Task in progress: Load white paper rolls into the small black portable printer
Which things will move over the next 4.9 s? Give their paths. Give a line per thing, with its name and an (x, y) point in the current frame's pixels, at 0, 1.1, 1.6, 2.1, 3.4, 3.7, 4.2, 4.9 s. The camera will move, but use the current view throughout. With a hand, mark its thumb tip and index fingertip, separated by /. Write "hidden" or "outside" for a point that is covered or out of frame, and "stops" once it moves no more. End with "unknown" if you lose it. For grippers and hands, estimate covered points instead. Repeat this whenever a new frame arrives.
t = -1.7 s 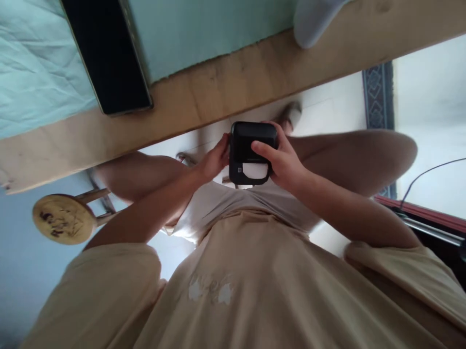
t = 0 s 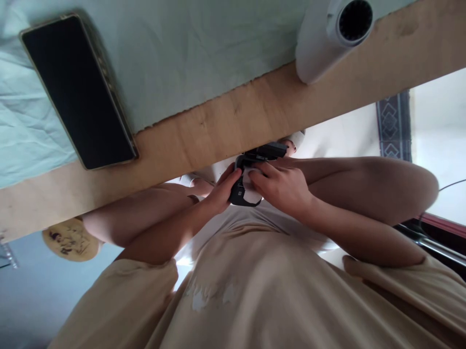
small black portable printer: (248, 180) (243, 186) (244, 189) (244, 184) (242, 183) (241, 184) (244, 181) (247, 184)
white paper roll with narrow core: (253, 178) (263, 96) (265, 91) stops
white paper roll with wide core: (331, 41) (331, 41) (332, 40) (320, 171) (246, 168) (243, 173) (244, 179) hidden
left hand: (242, 167)/(244, 165) (236, 173)/(240, 171) (235, 175)/(240, 175) (235, 169)/(240, 172) (233, 166)/(239, 167) (232, 167)/(238, 165) (245, 190)/(240, 163) (249, 196)/(243, 167)
right hand: (255, 179)/(255, 179) (250, 119)/(254, 80) (303, 65)/outside (293, 185)/(285, 157) (252, 172)/(248, 164) (248, 174)/(247, 174) (267, 152)/(268, 146) (256, 163)/(257, 160)

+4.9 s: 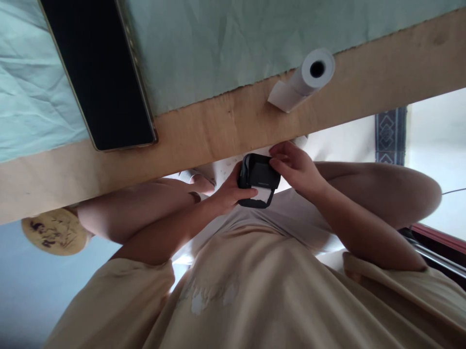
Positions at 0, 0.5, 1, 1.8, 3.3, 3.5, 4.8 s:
white paper roll with narrow core: (305, 80) (305, 80) (305, 80) (305, 80) (305, 80) (305, 80) (262, 167)
white paper roll with wide core: hidden hidden hidden (260, 173) (379, 43) stops
left hand: (261, 192)/(253, 164) (256, 175)/(251, 164) (240, 154)/(243, 168) (255, 163)/(252, 167) (246, 164)/(246, 170) (245, 166)/(245, 171) (248, 162)/(251, 165)
right hand: (270, 159)/(269, 157) (252, 185)/(254, 155) (253, 192)/(252, 153) (265, 166)/(268, 168) unknown

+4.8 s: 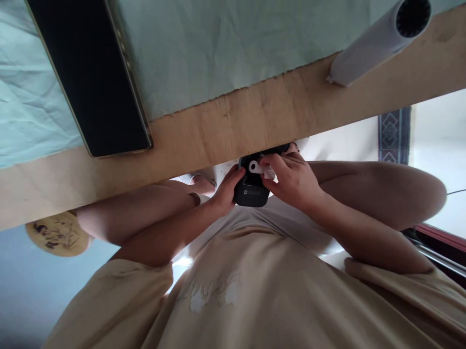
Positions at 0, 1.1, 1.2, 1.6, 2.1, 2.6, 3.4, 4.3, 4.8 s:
white paper roll with narrow core: (261, 169) (257, 176) (258, 177) hidden hidden hidden (257, 180) (314, 119) (298, 78)
left hand: (246, 165)/(250, 167) (256, 186)/(250, 163) (257, 187)/(251, 164) (257, 191)/(251, 166) (243, 167)/(248, 167) (238, 156)/(246, 164) (252, 166)/(248, 168) (243, 163)/(243, 168) (241, 168)/(240, 173)
right hand: (268, 172)/(261, 166) (287, 147)/(284, 138) (289, 144)/(285, 137) (264, 161)/(260, 154) (249, 185)/(250, 156) (253, 190)/(254, 152) (262, 175)/(260, 172) (273, 147)/(279, 106) (364, 52)/(330, 32)

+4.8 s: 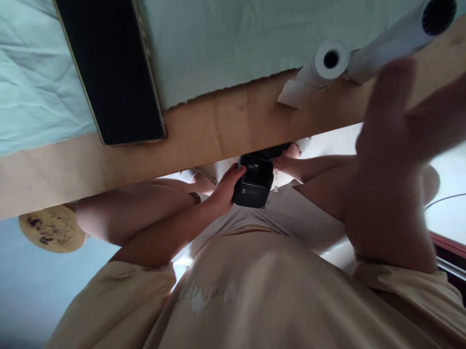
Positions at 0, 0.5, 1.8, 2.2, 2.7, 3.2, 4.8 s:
small black portable printer: (253, 179) (254, 180) (262, 176) (262, 177) (262, 176) (259, 176) (257, 177)
white paper roll with wide core: (400, 43) (329, 167) (265, 179) (265, 176) (265, 173) (264, 170) (435, 72)
left hand: (249, 164)/(246, 170) (250, 162)/(249, 167) (265, 183)/(258, 159) (264, 179)/(258, 161) (249, 154)/(252, 160) (253, 158)/(255, 161) (257, 161)/(252, 164)
right hand: (388, 46)/(347, 29) (298, 176)/(298, 152) unknown

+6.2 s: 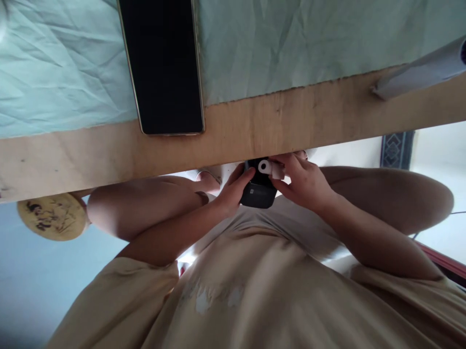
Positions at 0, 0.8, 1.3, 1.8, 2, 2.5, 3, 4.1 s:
small black portable printer: (259, 183) (270, 180) (274, 178) (270, 182) (272, 178) (270, 180) (272, 179) (268, 178)
white paper roll with narrow core: (271, 169) (274, 175) hidden hidden hidden hidden (275, 176) (319, 160)
left hand: (258, 165)/(257, 165) (273, 187)/(266, 165) (273, 190)/(269, 159) (266, 164)/(265, 164) (263, 159)/(263, 166) (261, 156)/(261, 165) (274, 162)/(267, 167) (268, 160)/(263, 167)

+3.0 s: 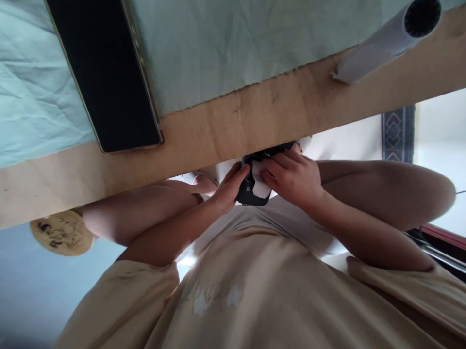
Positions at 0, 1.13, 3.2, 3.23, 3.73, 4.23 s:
small black portable printer: (255, 179) (251, 178) (255, 192) (255, 192) (250, 188) (242, 189)
white paper roll with narrow core: (261, 175) (284, 159) (322, 67) stops
black smartphone in clear case: (105, 68) (105, 68) (105, 68) (105, 68) (119, 79) (118, 79)
left hand: (252, 163)/(251, 168) (247, 161)/(247, 167) (124, 84)/(50, 7) (124, 84)/(50, 7) (147, 110)/(122, 43) (133, 114)/(76, 24)
right hand: (264, 168)/(267, 170) (270, 181)/(273, 164) (260, 184)/(249, 175) (259, 184)/(249, 174) (256, 181)/(247, 170) (246, 180)/(241, 172)

